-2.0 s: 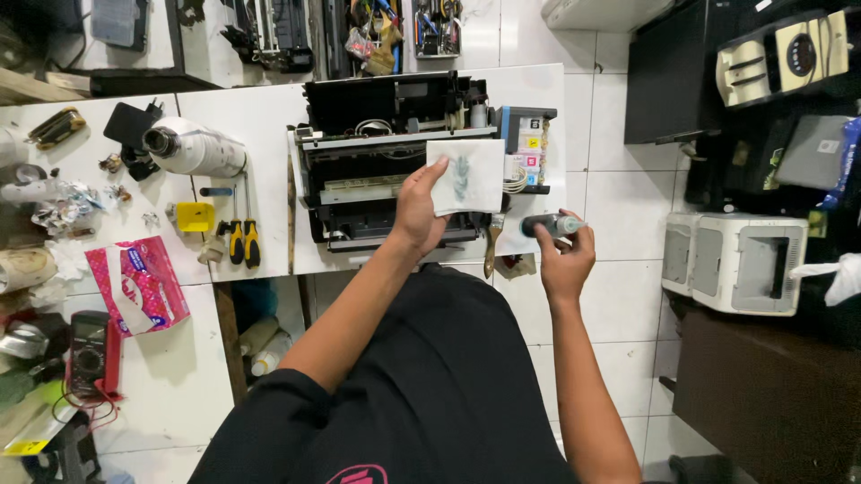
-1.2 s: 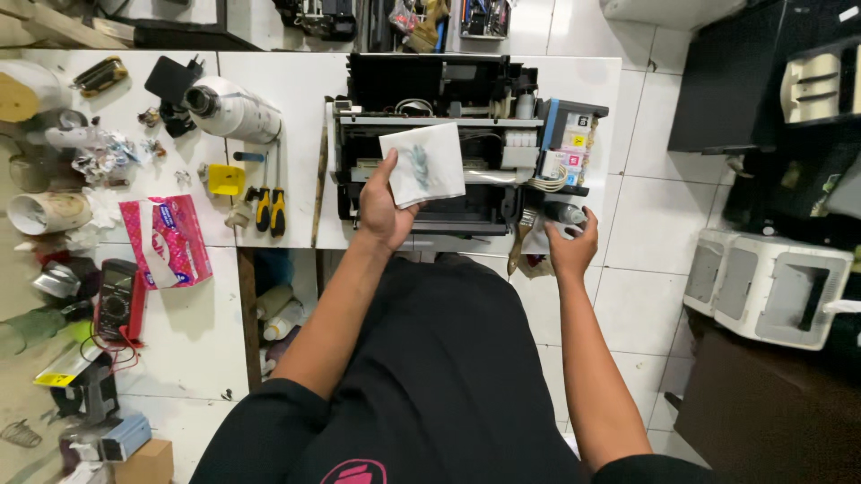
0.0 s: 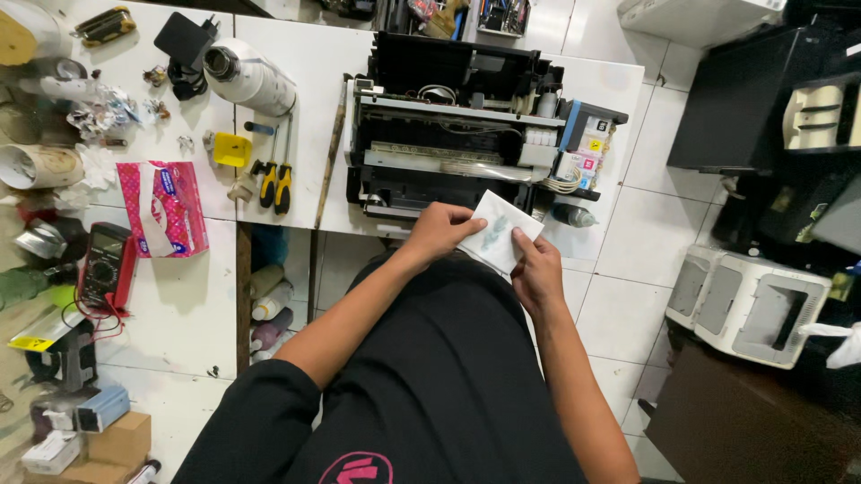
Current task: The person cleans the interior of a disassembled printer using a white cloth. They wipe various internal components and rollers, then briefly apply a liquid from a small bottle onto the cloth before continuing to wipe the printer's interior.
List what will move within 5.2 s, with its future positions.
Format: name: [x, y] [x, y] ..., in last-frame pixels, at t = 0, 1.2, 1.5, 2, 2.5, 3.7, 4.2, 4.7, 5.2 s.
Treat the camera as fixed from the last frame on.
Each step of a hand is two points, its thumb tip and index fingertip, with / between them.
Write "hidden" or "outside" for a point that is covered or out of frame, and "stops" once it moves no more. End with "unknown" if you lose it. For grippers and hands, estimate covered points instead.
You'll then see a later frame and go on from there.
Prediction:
white cloth: [500, 233] [489, 200] [491, 198] [490, 179] [489, 180] [481, 180] [483, 177] [505, 223] [487, 204]
left hand: [485, 222]/[484, 219] [465, 175]/[477, 161] [469, 180]/[485, 170] [468, 183]/[471, 175] [469, 184]/[466, 176] [466, 181]/[468, 173] [468, 183]/[466, 174] [480, 181]/[486, 166] [487, 175]/[498, 145]
right hand: [512, 227]/[509, 228] [504, 197]/[503, 192] [506, 191]/[505, 186] [505, 181]/[501, 173] [502, 182]/[498, 174] [491, 183]/[486, 176] [494, 182]/[489, 177] [527, 225]/[525, 223] [506, 202]/[508, 198]

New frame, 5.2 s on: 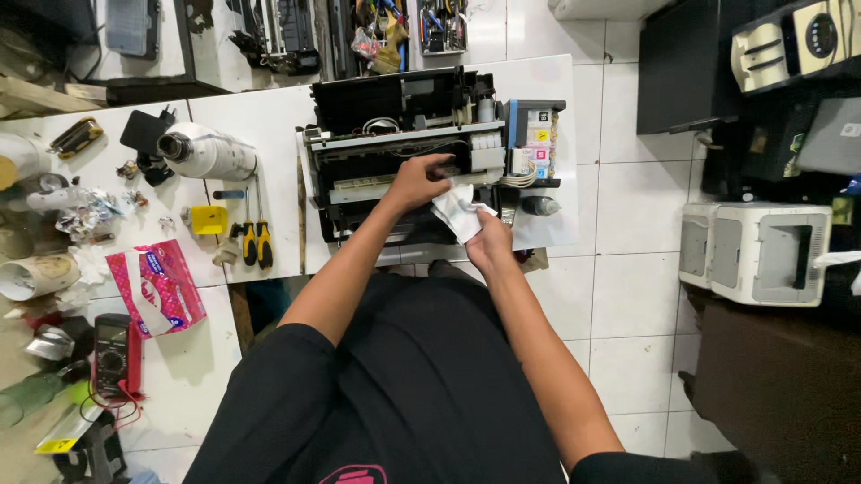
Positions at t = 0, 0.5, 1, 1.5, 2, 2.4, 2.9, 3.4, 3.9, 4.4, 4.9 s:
white cloth: [459, 212] [463, 208] [458, 218] [463, 203] [461, 198] [473, 194] [468, 192] [462, 191] [440, 199] [464, 216] [476, 199]
left hand: [449, 185]/[453, 155] [447, 179]/[450, 155] [452, 176]/[451, 154] [451, 177]/[451, 154] [454, 177]/[449, 155] [455, 180]/[449, 160] [450, 189]/[446, 166] [447, 169]/[448, 157] [442, 161]/[445, 151] [443, 174]/[446, 164] [444, 177]/[446, 161]
right hand: [476, 206]/[477, 202] [480, 200]/[480, 195] [471, 210]/[476, 209] [472, 196]/[486, 199] [473, 190]/[483, 180] [476, 184]/[481, 187] [483, 188]/[481, 183] [472, 195]/[471, 190] [443, 207]/[446, 194] [476, 213]/[476, 205] [483, 211]/[485, 196]

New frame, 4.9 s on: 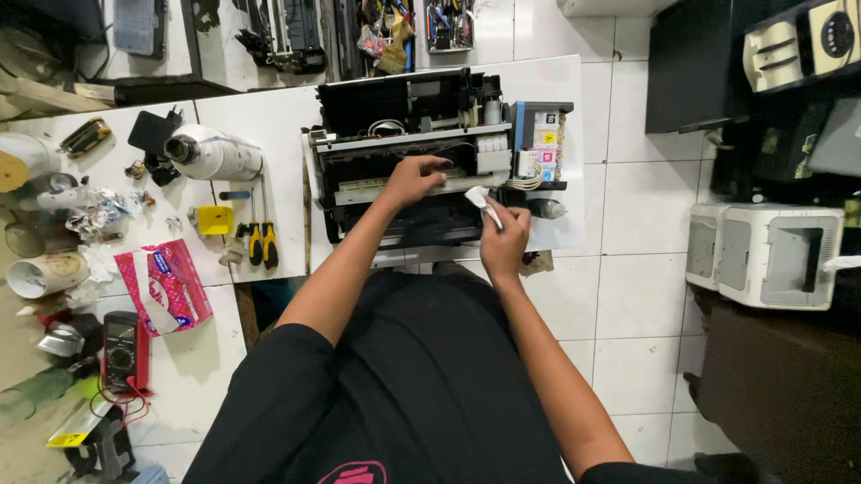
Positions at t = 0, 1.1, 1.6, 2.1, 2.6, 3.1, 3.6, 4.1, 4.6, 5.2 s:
white cloth: [480, 200] [465, 190] [469, 186] [453, 186] [451, 189] [469, 187] [463, 185] [437, 192] [451, 189] [482, 185]
left hand: [448, 177]/[451, 161] [452, 178]/[449, 159] [450, 183]/[449, 163] [447, 180]/[445, 158] [445, 181]/[444, 158] [444, 183]/[442, 160] [444, 196]/[446, 167] [426, 194]/[430, 173] [422, 196]/[424, 179] [418, 200]/[420, 184]
right hand: [487, 212]/[489, 197] [467, 194]/[476, 186] [481, 188]/[481, 183] [461, 192]/[462, 181] [461, 195]/[461, 181] [477, 190]/[482, 177] [473, 193]/[476, 181] [444, 200]/[445, 183] [453, 201]/[456, 181] [488, 190]/[493, 183]

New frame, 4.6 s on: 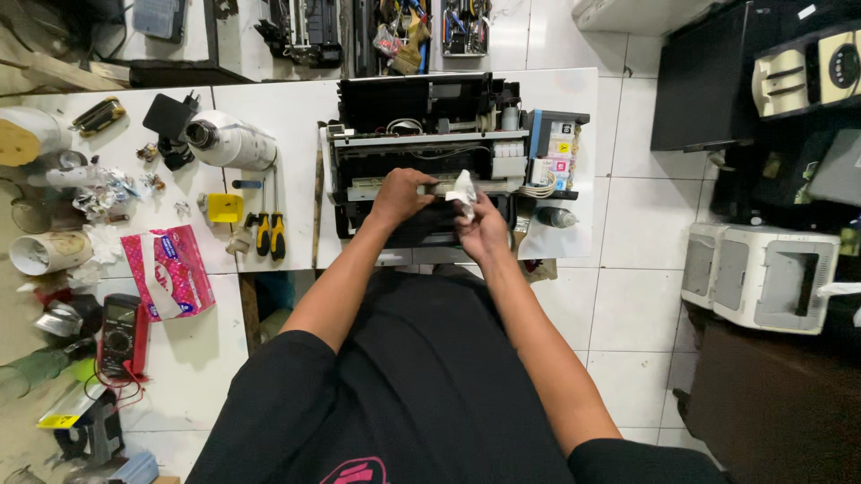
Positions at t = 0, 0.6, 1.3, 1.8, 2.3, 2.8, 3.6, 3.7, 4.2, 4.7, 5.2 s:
white cloth: [463, 194] [493, 192] [493, 193] [450, 199] [459, 193] [475, 193] [452, 196] [449, 197] [445, 198] [493, 198] [492, 200]
right hand: [464, 205]/[468, 186] [499, 197]/[504, 190] [497, 197]/[501, 189] [453, 197]/[461, 187] [461, 201]/[467, 184] [477, 201]/[484, 188] [455, 203]/[456, 186] [451, 202]/[459, 190] [445, 205]/[450, 188] [497, 199]/[494, 192] [494, 199]/[492, 197]

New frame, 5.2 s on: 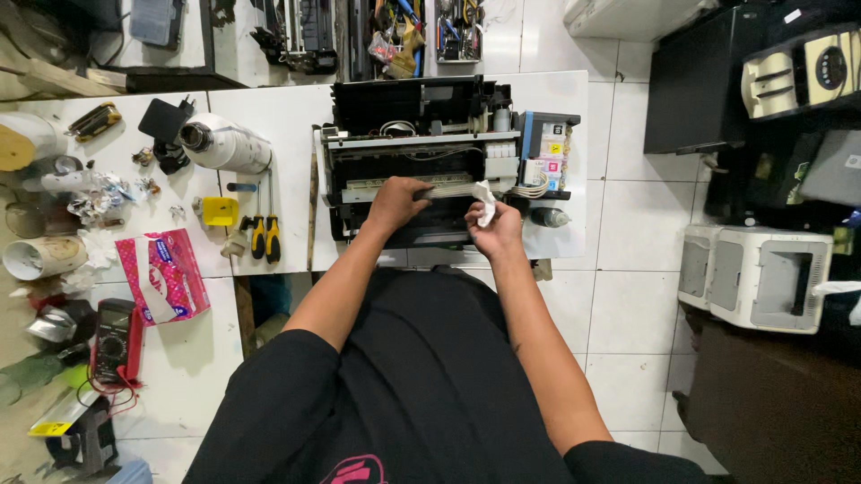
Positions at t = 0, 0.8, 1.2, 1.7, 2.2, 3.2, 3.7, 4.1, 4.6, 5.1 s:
white cloth: [484, 202] [445, 209] [483, 236] [478, 225] [466, 199] [451, 197] [449, 194] [454, 195] [456, 193] [461, 189]
left hand: [425, 204]/[432, 189] [425, 202]/[430, 184] [453, 198]/[452, 181] [461, 194]/[462, 179] [461, 197]/[463, 175] [454, 181]/[454, 157] [451, 180]/[451, 156] [440, 206]/[453, 173] [441, 199]/[455, 171] [446, 201]/[455, 157]
right hand: [486, 201]/[484, 199] [453, 214]/[449, 203] [488, 235]/[488, 228] [483, 227]/[482, 221] [467, 195]/[472, 190] [453, 191]/[465, 190] [450, 186]/[457, 194] [453, 188]/[474, 197] [451, 197]/[457, 197] [468, 188]/[470, 189]

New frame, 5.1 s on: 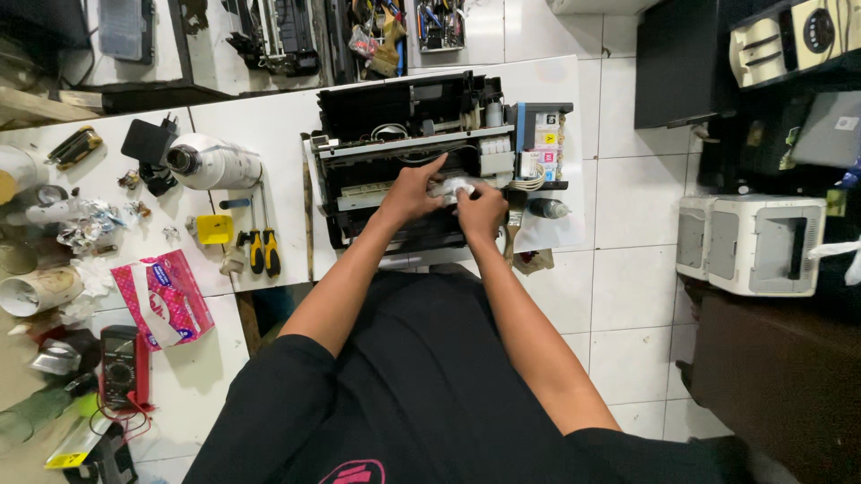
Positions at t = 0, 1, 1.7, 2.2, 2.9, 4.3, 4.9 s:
white cloth: [456, 188] [454, 195] [460, 213] [463, 222] [460, 203] [365, 195] hidden
left hand: [441, 202]/[447, 156] [438, 196]/[445, 164] [421, 201]/[429, 181] [400, 205]/[405, 186] [422, 228]/[424, 219] [405, 248]/[403, 253] [403, 252]/[402, 256]
right hand: [462, 187]/[465, 187] [461, 194]/[462, 193] [468, 212]/[471, 196] [468, 215]/[471, 207] [465, 205]/[468, 189] [373, 205]/[374, 208] [350, 210]/[351, 213]

